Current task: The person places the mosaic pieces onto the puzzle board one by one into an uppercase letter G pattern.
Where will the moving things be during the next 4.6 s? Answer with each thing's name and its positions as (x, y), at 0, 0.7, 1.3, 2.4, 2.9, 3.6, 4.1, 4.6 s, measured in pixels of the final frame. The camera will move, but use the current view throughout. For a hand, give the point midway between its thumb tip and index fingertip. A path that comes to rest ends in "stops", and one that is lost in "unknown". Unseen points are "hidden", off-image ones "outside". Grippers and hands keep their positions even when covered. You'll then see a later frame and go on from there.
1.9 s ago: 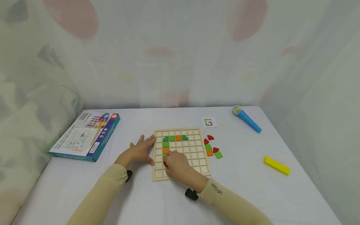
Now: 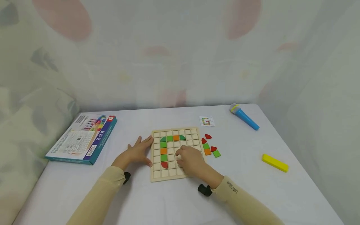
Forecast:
green square tile: (217, 154) (216, 154) (214, 153) (173, 165) stops
right hand: (173, 160) (213, 156) (211, 154) (169, 167) (168, 167) (200, 155) (205, 156) (205, 158)

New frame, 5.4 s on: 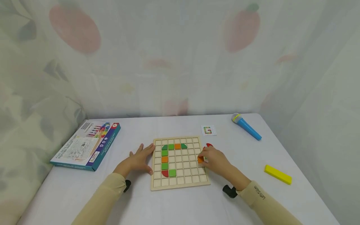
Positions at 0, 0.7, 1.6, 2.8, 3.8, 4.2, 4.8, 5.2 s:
orange square tile: (201, 160) (180, 171) stops
red quarter-circle tile: (214, 158) (214, 158) (214, 158) (214, 158) (213, 158) (192, 166) (187, 170) (187, 170)
right hand: (196, 163) (175, 173) (186, 168) (209, 160) (208, 160) (188, 167) (181, 172) (182, 171)

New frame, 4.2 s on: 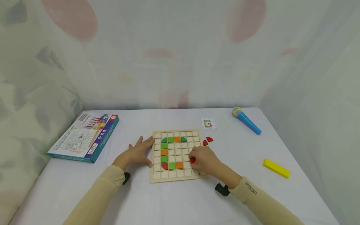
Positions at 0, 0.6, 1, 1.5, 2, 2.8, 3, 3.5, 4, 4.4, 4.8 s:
red quarter-circle tile: (192, 160) (187, 163) stops
green square tile: (207, 149) (207, 149) (207, 149) (207, 149) (207, 149) (196, 151) (189, 155) (186, 158) stops
right hand: (188, 161) (180, 166) (182, 165) (197, 154) (205, 150) (192, 153) (185, 157) (182, 159) (183, 156) (194, 147) (204, 140)

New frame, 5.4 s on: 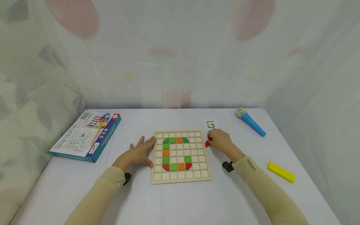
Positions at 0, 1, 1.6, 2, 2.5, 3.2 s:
red quarter-circle tile: (210, 139) (186, 150) (187, 152) stops
red quarter-circle tile: (208, 144) (208, 144) (207, 144) (207, 144) (207, 145) (189, 145)
right hand: (205, 141) (180, 153) (187, 147) (203, 144) (204, 146) (185, 147)

